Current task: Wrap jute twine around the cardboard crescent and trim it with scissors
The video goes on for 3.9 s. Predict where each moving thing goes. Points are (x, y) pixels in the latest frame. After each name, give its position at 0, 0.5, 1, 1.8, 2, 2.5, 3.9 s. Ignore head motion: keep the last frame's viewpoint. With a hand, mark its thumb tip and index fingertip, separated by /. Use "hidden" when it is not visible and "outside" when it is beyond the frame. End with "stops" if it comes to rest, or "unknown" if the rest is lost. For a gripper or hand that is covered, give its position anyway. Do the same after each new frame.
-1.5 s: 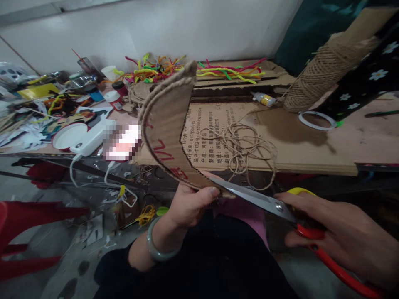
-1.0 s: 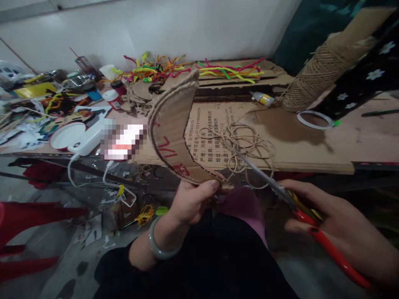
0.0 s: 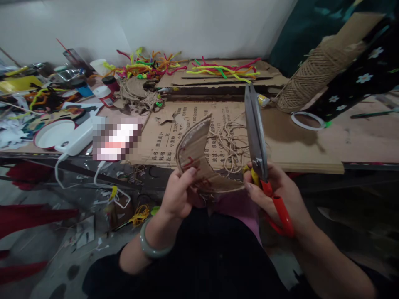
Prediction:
twine-edged cardboard crescent: (197, 166) (217, 207) (232, 226) (236, 238) (232, 235) (230, 230) (231, 241)
large scissors with red and yellow handles: (259, 166) (293, 193) (264, 192) (263, 171) (259, 172) (254, 165) (253, 166)
left hand: (199, 167)/(201, 162) (204, 172)/(200, 174) (219, 180)/(216, 181) (240, 191)/(235, 198) (241, 185)/(233, 198) (239, 189)/(235, 198) (233, 186)/(230, 187)
right hand: (242, 186)/(248, 169) (270, 207)/(269, 185) (249, 205)/(253, 189) (241, 183)/(245, 166) (237, 183)/(242, 167) (235, 181)/(241, 168) (235, 183)/(238, 169)

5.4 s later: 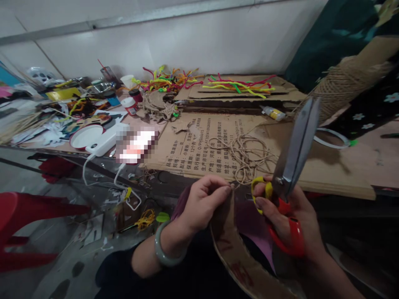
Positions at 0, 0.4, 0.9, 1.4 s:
twine-edged cardboard crescent: (233, 254) (229, 248) (235, 230) (243, 233)
large scissors with red and yellow handles: (283, 184) (258, 211) (249, 217) (246, 215)
left hand: (234, 186)/(226, 188) (214, 173)/(206, 175) (215, 176)/(209, 178) (212, 177)/(207, 182)
right hand: (254, 197)/(261, 187) (248, 230)/(249, 207) (251, 230)/(243, 210) (245, 231)/(242, 209)

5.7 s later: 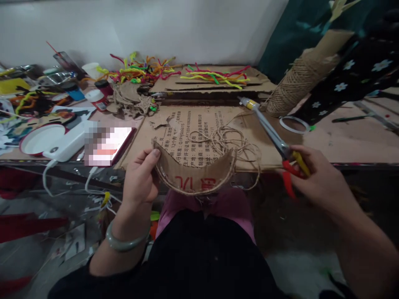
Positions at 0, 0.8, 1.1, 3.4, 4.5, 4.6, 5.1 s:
twine-edged cardboard crescent: (195, 179) (212, 161) (209, 155) (200, 135) (215, 132) (216, 132) (218, 128)
large scissors with red and yellow handles: (286, 153) (254, 128) stops
left hand: (160, 146)/(158, 151) (187, 133)/(182, 139) (187, 133)/(186, 140) (191, 137)/(190, 143) (199, 145)/(199, 151) (199, 144)/(200, 150) (200, 147)/(201, 156)
right hand: (276, 168)/(284, 148) (251, 141)/(247, 139) (241, 142)/(247, 150) unknown

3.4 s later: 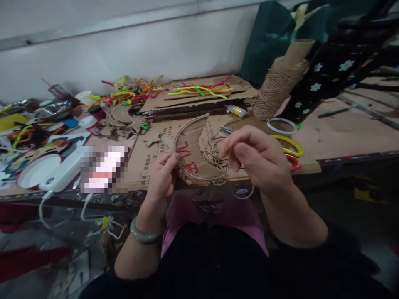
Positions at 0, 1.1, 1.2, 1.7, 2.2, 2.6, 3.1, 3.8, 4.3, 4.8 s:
twine-edged cardboard crescent: (189, 149) (203, 145) (203, 145) (205, 141) (209, 138) (212, 135) (213, 135) (216, 133) (216, 132) (209, 133)
left hand: (180, 153)/(181, 158) (189, 159)/(190, 165) (188, 158)/(191, 164) (190, 161)/(192, 170) (190, 161)/(192, 172) (191, 162)/(192, 172) (191, 161)/(192, 171) (195, 163)/(196, 172) (191, 163)/(192, 171) (185, 160)/(186, 168)

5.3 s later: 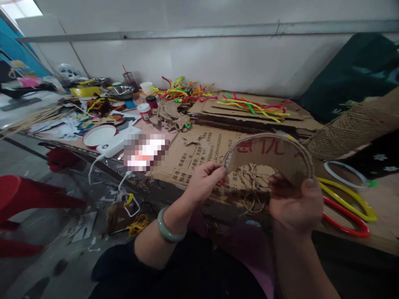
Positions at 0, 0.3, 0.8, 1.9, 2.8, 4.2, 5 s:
twine-edged cardboard crescent: (269, 150) (263, 147) (270, 145) (259, 147) (249, 186) (239, 194) (238, 198)
left hand: (228, 169)/(225, 175) (225, 164)/(221, 169) (227, 167)/(226, 172) (228, 173)/(224, 177) (240, 178)/(240, 169) (245, 177)/(243, 177) (245, 179)/(242, 180)
right hand: (302, 176)/(293, 171) (288, 173)/(289, 171) (288, 172)/(292, 173) (318, 176)/(313, 167) (290, 189)/(279, 184) (262, 182)/(253, 175) (261, 179)/(253, 178)

